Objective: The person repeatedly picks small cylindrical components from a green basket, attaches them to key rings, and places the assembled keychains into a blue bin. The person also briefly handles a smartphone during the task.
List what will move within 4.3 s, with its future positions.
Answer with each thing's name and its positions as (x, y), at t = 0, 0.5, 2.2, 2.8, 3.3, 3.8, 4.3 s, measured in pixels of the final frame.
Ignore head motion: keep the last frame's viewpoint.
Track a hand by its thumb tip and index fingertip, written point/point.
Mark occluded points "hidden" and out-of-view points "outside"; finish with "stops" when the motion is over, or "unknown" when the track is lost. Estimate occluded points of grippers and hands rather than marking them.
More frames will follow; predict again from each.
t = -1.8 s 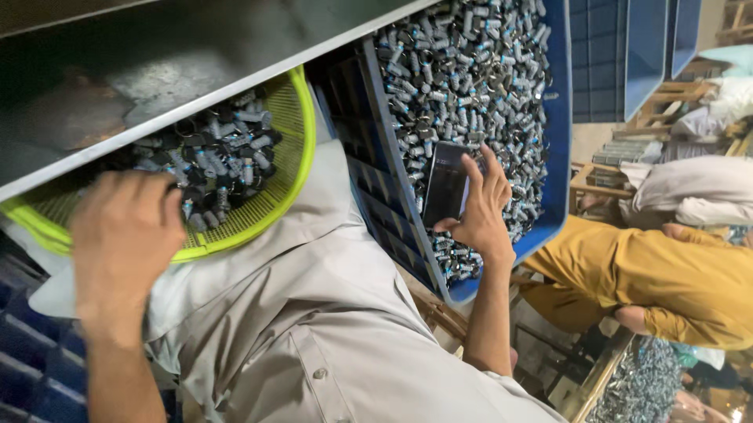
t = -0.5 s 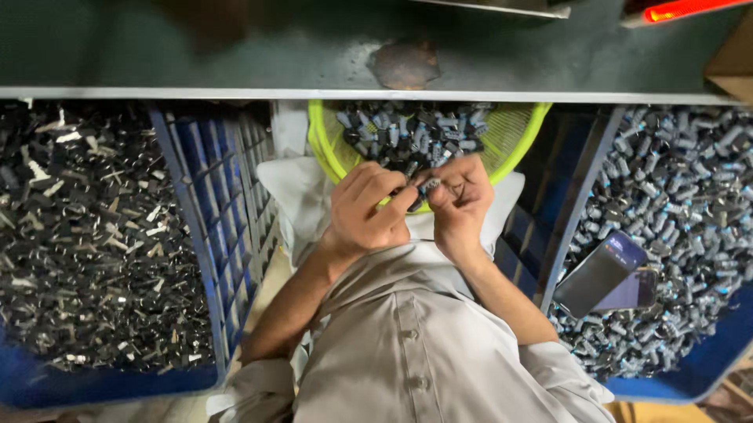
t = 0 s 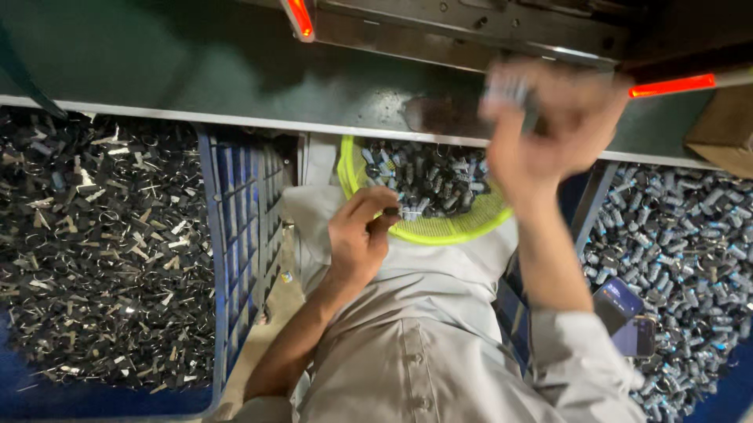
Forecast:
black-headed key: (391, 214) (388, 232) hidden hidden hidden hidden hidden
grey lock cylinder: hidden hidden hidden (444, 203) (500, 137) outside hidden
left hand: (386, 215)/(394, 204) (388, 225)/(393, 235) (405, 142)/(406, 138) (427, 215)/(436, 205) (389, 209)/(394, 201) (416, 154)/(410, 150) (418, 206)/(416, 196)
right hand: (501, 90)/(539, 88) (509, 110)/(512, 99) unknown

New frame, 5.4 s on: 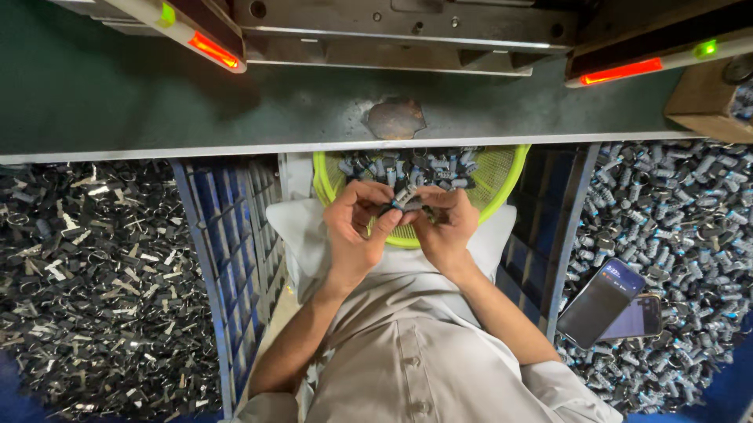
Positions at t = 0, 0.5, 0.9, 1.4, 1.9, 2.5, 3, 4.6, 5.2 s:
grey lock cylinder: (407, 200) (464, 119) hidden hidden hidden hidden hidden hidden hidden
grey lock cylinder: hidden hidden hidden (441, 204) (415, 220) hidden hidden hidden hidden
black-headed key: hidden hidden hidden hidden hidden hidden hidden (386, 220) (357, 237)
left hand: (398, 214)/(385, 202) (358, 246)/(364, 234) (384, 226)/(382, 220) (374, 241)/(365, 235) (390, 221)/(391, 215) (256, 275)/(311, 268) (372, 228)/(368, 225) (379, 220)/(383, 209) (344, 225)/(356, 230)
right hand: (409, 206)/(431, 199) (452, 119)/(485, 105) (450, 6)/(454, 17) (438, 228)/(445, 184) (411, 220)/(438, 212) unknown

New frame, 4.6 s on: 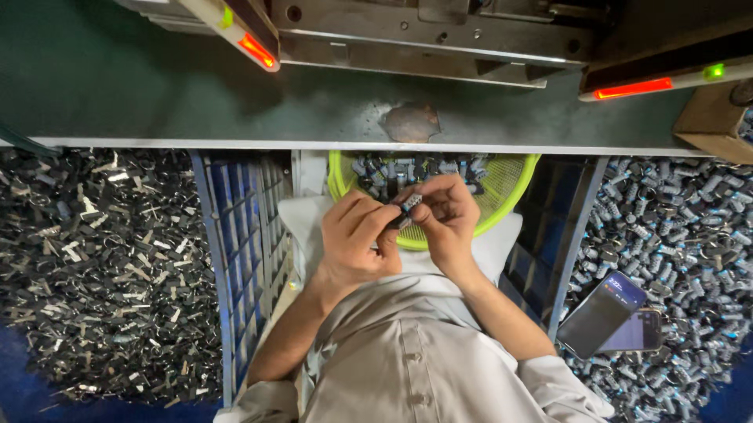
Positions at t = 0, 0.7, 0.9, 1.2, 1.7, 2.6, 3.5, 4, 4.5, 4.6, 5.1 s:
black-headed key: (398, 220) (368, 234) (348, 235) hidden hidden hidden hidden hidden hidden hidden hidden
left hand: (391, 220)/(396, 209) (357, 222)/(367, 228) (367, 232)/(356, 225) (370, 228)/(356, 220) (388, 228)/(386, 218) (396, 174)/(389, 167) (378, 231)/(377, 227) (319, 241)/(358, 238) (329, 237)/(365, 233) (324, 239)/(360, 235) (392, 225)/(386, 214)
right hand: (416, 209)/(426, 192) outside/(490, 0) unknown

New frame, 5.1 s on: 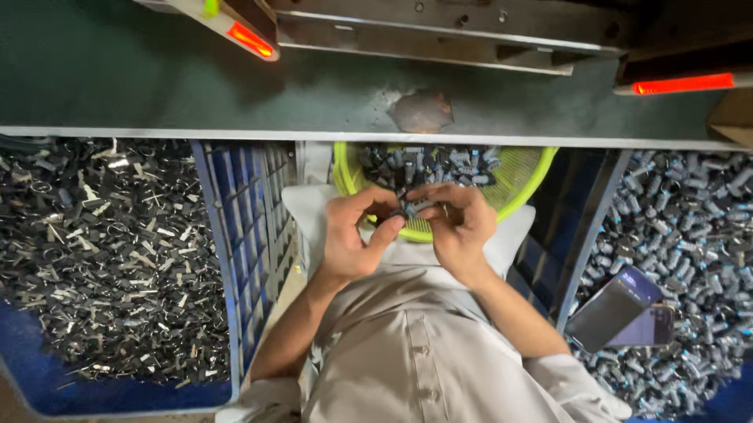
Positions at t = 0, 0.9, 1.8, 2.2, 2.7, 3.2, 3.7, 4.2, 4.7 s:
green plastic basket: (441, 182) (441, 182) (429, 174) (421, 167) (414, 189) stops
grey lock cylinder: hidden hidden hidden hidden (385, 196) (466, 162) (492, 99) outside outside
black-headed key: hidden hidden hidden hidden (376, 205) (372, 188) hidden hidden hidden
left hand: (403, 217)/(397, 205) (384, 199)/(379, 192) (356, 198)/(338, 167) (334, 181)/(323, 150) (374, 207)/(377, 189) (369, 194)/(369, 187) (357, 200)/(377, 195) (374, 206)/(383, 215) (401, 210)/(394, 192)
right hand: (432, 207)/(436, 201) (431, 187)/(437, 172) (413, 152)/(408, 124) (390, 186)/(388, 177) (408, 201)/(400, 196) (458, 168)/(490, 151) (499, 92)/(526, 90) (501, 13)/(482, 9) (417, 202)/(420, 192)

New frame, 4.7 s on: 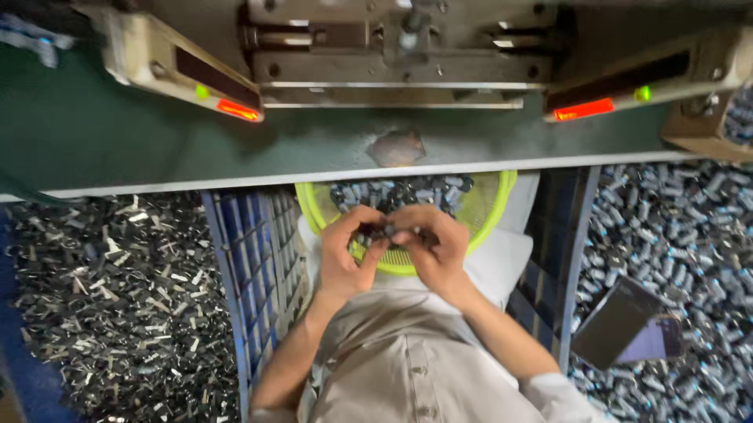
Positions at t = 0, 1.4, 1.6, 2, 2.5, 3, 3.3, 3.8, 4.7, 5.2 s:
grey lock cylinder: hidden hidden hidden (420, 229) (417, 199) hidden hidden hidden hidden hidden
black-headed key: hidden hidden hidden (405, 229) (379, 240) (356, 250) (369, 247) hidden hidden hidden
left hand: (388, 238)/(380, 222) (413, 216)/(409, 205) (396, 233)/(400, 225) (391, 242)/(401, 227) (363, 252)/(368, 249) (352, 238)/(350, 237) (369, 236)/(363, 239) (366, 214)/(364, 223) (393, 236)/(384, 224) (323, 284)/(334, 269)
right hand: (406, 231)/(406, 221) (451, 100)/(439, 91) (440, 175)/(440, 173) (422, 232)/(431, 221) (410, 207)/(429, 192) (393, 95)/(388, 68) (395, 153)/(389, 131) (599, 358)/(691, 346) (412, 228)/(420, 217) (410, 233)/(424, 219)

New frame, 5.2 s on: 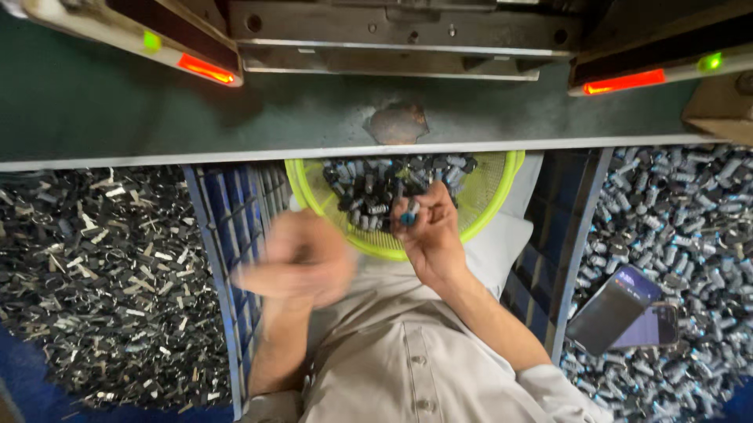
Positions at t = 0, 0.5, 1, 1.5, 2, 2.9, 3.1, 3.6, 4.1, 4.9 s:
grey lock cylinder: (408, 215) (398, 216) (421, 221) (440, 225) (522, 206) outside hidden hidden hidden hidden
grey lock cylinder: hidden hidden hidden hidden hidden hidden hidden (412, 213) (439, 213) (456, 179)
black-headed key: hidden hidden hidden hidden hidden hidden hidden hidden (406, 216) (352, 219)
left hand: (318, 271)/(329, 254) (372, 245)/(376, 214) (409, 228)/(418, 210) (432, 207)/(437, 206) (461, 189)/(472, 176) (400, 224)/(429, 211) (401, 222)/(425, 213) (406, 222)/(408, 194) (415, 226)/(411, 209) (345, 224)/(340, 214)
right hand: (411, 214)/(426, 199) (404, 213)/(420, 202) (424, 224)/(439, 217) (449, 220)/(461, 223) (532, 205)/(547, 215) outside outside (436, 220)/(453, 206) (439, 212)/(461, 208) (452, 179)/(463, 166)

